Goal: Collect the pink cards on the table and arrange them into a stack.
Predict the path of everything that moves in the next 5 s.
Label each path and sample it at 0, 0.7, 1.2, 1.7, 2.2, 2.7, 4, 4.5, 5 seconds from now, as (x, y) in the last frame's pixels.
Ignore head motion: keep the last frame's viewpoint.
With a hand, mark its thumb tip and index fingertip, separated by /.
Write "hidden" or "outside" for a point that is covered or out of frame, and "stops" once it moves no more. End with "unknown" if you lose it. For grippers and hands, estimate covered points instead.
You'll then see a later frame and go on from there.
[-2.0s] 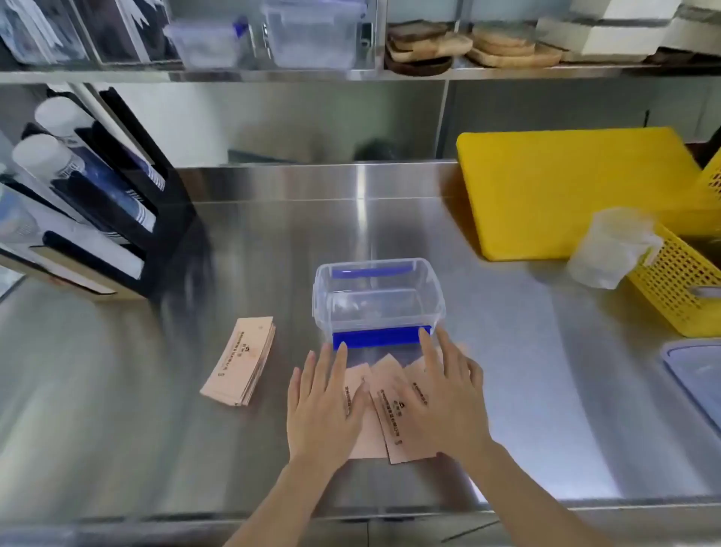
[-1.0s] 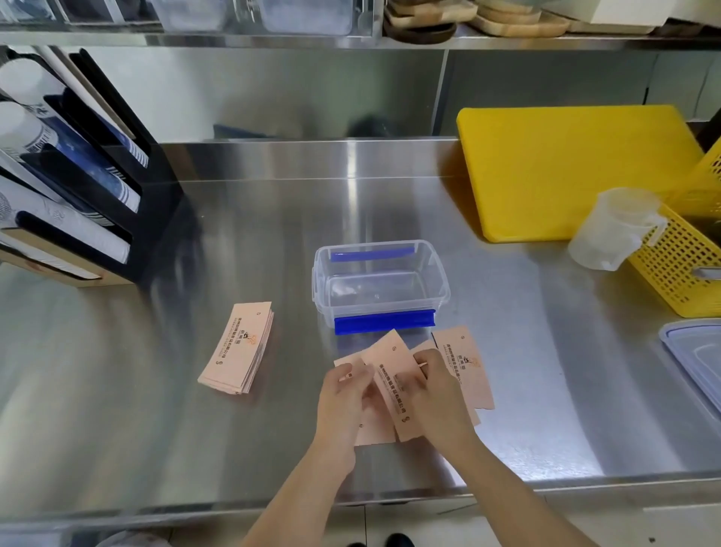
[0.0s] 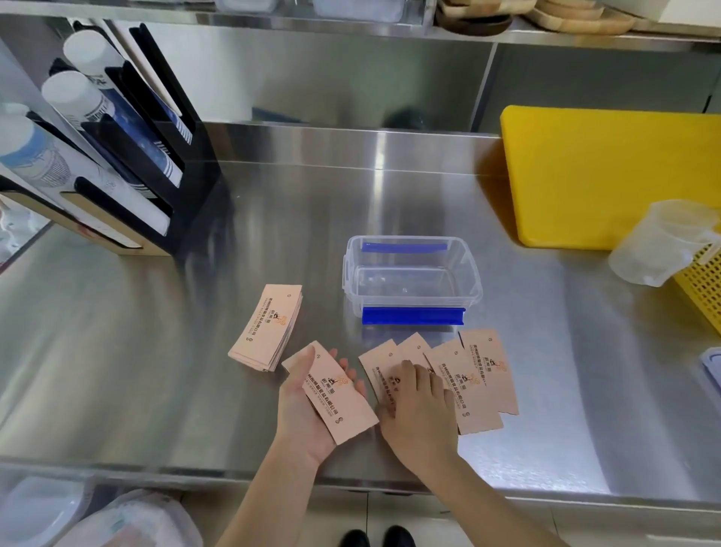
pink printed card: (330, 391) (361, 381) (400, 382) (403, 384) (404, 381) (412, 384) (370, 381) (372, 383) (367, 377)
pink printed card: (385, 377) (367, 375) hidden hidden hidden hidden hidden hidden hidden
pink printed card: (463, 386) (463, 386) (462, 373) (419, 352) (418, 387) hidden hidden hidden hidden
pink printed card: (417, 356) (417, 356) (417, 356) (417, 356) (417, 356) (417, 356) (424, 368) (406, 356) (374, 367)
left hand: (323, 350)/(344, 350) (372, 346)/(392, 346) (392, 341)/(417, 347) (393, 333)/(432, 339) (415, 347)/(423, 344) (415, 344)/(426, 346) (361, 334)/(378, 347) (361, 339)/(397, 346) (381, 355)/(393, 346)
right hand: (377, 389)/(400, 361) (362, 387)/(362, 365) (448, 388)/(471, 369) (401, 372)/(407, 352) (430, 359)/(433, 357) (487, 385)/(497, 371) (408, 396)/(435, 361) (405, 379)/(413, 358) (375, 389)/(378, 362)

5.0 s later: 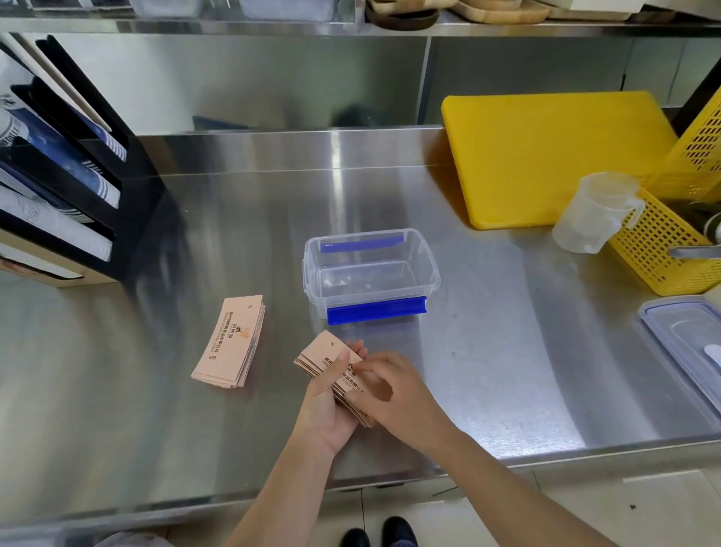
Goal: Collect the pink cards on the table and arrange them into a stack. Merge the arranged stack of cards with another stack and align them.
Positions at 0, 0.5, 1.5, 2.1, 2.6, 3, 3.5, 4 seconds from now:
pink printed card: (336, 378) (339, 365) (352, 365) (356, 365) (324, 347) (264, 329) (216, 316) (223, 335)
left hand: (348, 354)/(360, 344) (338, 344)/(343, 321) (326, 358)/(321, 342) (321, 378)/(322, 365) (287, 372)/(285, 360) (245, 365)/(240, 367) (205, 350)/(195, 360) (213, 360)/(214, 367)
right hand: (346, 388)/(347, 361) (358, 370)/(364, 350) (378, 372)/(371, 342) (384, 362)/(389, 338) (351, 325)/(349, 306) (286, 293)/(270, 283) (234, 280)/(215, 271) (235, 305)/(224, 296)

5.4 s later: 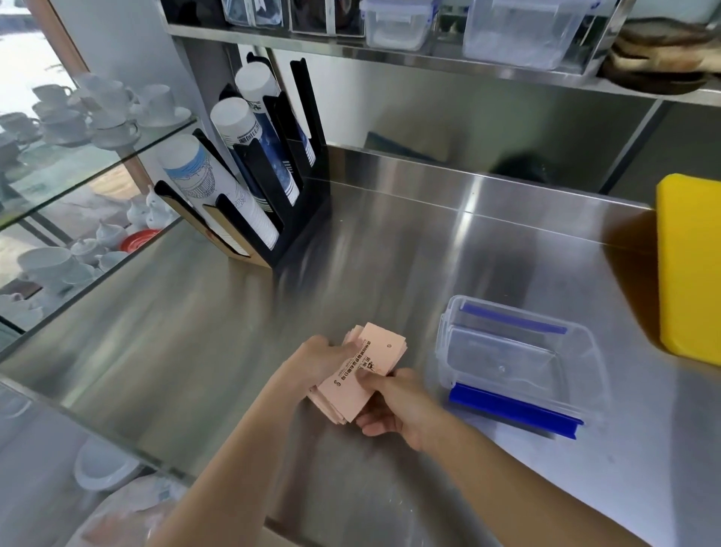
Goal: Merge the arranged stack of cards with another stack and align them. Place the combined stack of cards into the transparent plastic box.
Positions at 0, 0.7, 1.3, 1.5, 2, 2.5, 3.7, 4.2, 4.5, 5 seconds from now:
stack of pink cards: (356, 373) (354, 368) (368, 354) (361, 351) (356, 358) (362, 348) (384, 309) (519, 309) (529, 334) (515, 331)
left hand: (362, 339)/(347, 362) (372, 367)/(373, 362) (375, 369)/(325, 309) (366, 386)/(335, 297) (352, 389)/(338, 329) (353, 349)/(340, 321) (366, 329)/(358, 292) (487, 311)/(476, 290) (501, 325)/(491, 320) (490, 323)/(481, 321)
right hand: (356, 374)/(353, 382) (353, 373)/(353, 356) (363, 380)/(383, 348) (354, 380)/(377, 342) (365, 380)/(391, 325) (364, 375)/(398, 326) (397, 323)/(416, 293) (523, 316)/(535, 304) (530, 337)/(533, 333) (518, 335)/(517, 331)

